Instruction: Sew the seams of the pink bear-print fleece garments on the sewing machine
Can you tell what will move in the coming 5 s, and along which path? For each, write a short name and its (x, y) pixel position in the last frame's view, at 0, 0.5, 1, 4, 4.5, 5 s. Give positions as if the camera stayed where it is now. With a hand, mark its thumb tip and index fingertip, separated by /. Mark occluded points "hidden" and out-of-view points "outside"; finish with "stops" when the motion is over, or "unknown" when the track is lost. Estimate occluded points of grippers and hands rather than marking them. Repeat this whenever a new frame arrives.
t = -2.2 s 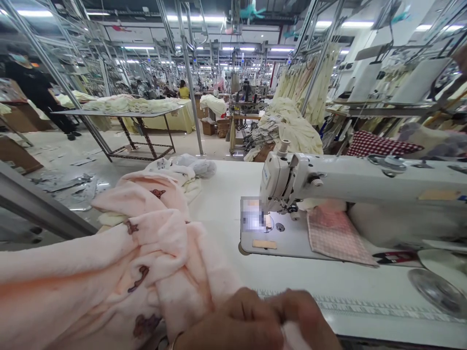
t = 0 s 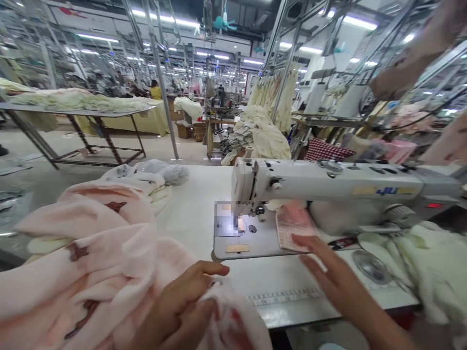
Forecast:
pink bear-print fleece garment: (109, 272) (85, 313) (94, 310) (80, 320) stops
red and black thread snips: (343, 242) (315, 265) (276, 297) hidden hidden (292, 304)
left hand: (219, 295)/(217, 319) (238, 278)/(241, 289) (242, 276)/(248, 288) (232, 298)/(240, 303) (251, 326)/(250, 343) (203, 306)/(211, 328)

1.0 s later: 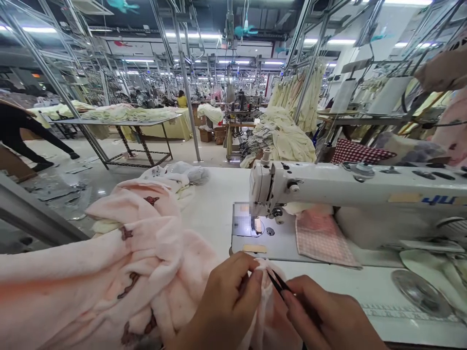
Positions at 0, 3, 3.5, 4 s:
pink bear-print fleece garment: (139, 277) (130, 282) stops
red and black thread snips: (290, 295) hidden hidden (309, 306)
left hand: (258, 272)/(263, 284) (247, 290)/(254, 295) (265, 319)/(264, 334) (221, 290)/(228, 311)

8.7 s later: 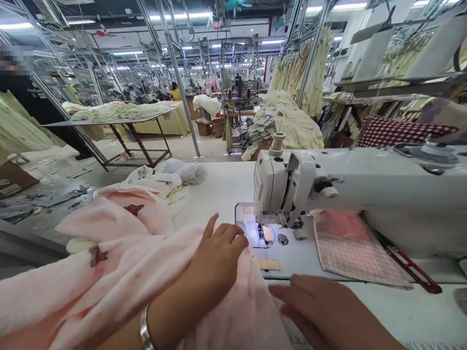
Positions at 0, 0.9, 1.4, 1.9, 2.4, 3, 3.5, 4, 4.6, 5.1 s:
pink bear-print fleece garment: (146, 272) (149, 279) (156, 277) (151, 279) (157, 271) (151, 270) (159, 269) (155, 275) (158, 256) (161, 264)
left hand: (231, 245)/(243, 249) (237, 231)/(243, 224) (246, 293)/(261, 280) (248, 260)/(254, 257) (248, 252)/(253, 250) (244, 237)/(249, 234) (250, 229)/(254, 231) (259, 261)/(255, 250) (264, 269)/(264, 240) (262, 278)/(269, 279)

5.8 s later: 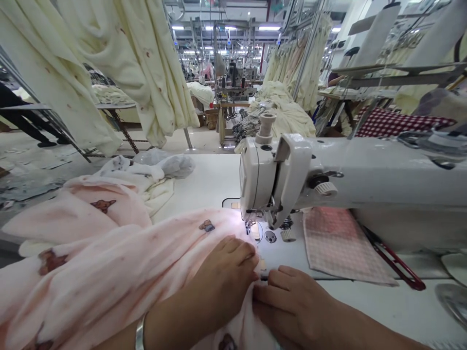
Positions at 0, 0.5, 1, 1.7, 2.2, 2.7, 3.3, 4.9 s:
pink bear-print fleece garment: (131, 267) (137, 261) (134, 254) (139, 247) (131, 248) (136, 242) (122, 270) (128, 258)
left hand: (250, 276)/(253, 279) (252, 273)/(260, 268) (247, 258)/(255, 249) (244, 233)/(237, 239) (234, 233)/(239, 220) unknown
right hand: (271, 313)/(260, 317) (258, 302)/(255, 311) (257, 291)/(247, 292) (255, 261)/(245, 260) (251, 266)/(261, 272) (268, 251)/(258, 250) (253, 275)/(248, 269) (259, 268)/(243, 261)

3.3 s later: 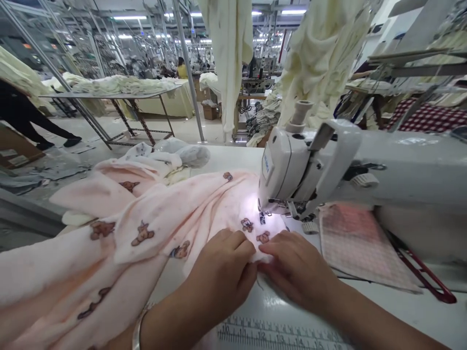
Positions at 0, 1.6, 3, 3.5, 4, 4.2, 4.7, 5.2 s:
pink bear-print fleece garment: (150, 243) (153, 234) (143, 238) (159, 266) (158, 265) (156, 265) (155, 252) (160, 247)
left hand: (250, 261)/(251, 269) (243, 210)/(248, 211) (235, 223)/(227, 198) (177, 259)/(189, 226) (182, 219)/(177, 228) (189, 216)/(189, 217) (234, 264)/(241, 274) (249, 245)/(256, 257)
right hand: (268, 262)/(263, 257) (273, 257)/(257, 250) (294, 307)/(279, 281) (252, 334)/(234, 273) (280, 265)/(265, 255) (283, 256)/(269, 253) (269, 268)/(266, 260) (277, 258)/(280, 269)

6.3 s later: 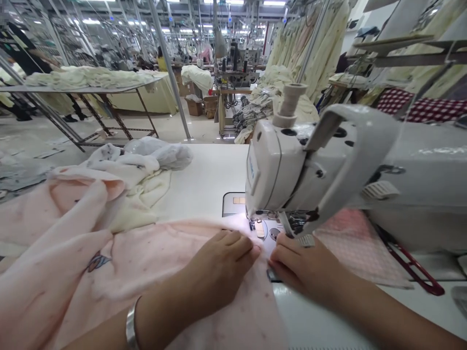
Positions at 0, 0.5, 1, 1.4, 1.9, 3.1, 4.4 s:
pink bear-print fleece garment: (128, 272) (140, 272) (133, 271) (127, 268) (133, 260) (69, 308) (135, 243)
left hand: (249, 262)/(263, 253) (253, 264)/(264, 259) (248, 249)/(259, 242) (244, 241)/(251, 244) (245, 240)/(250, 246) (204, 281)/(199, 240) (233, 259)/(242, 232)
right hand: (275, 255)/(281, 266) (274, 263)/(281, 273) (278, 248)/(279, 259) (272, 242)/(278, 255) (273, 243)/(272, 251) outside/(265, 328) (257, 261)/(246, 253)

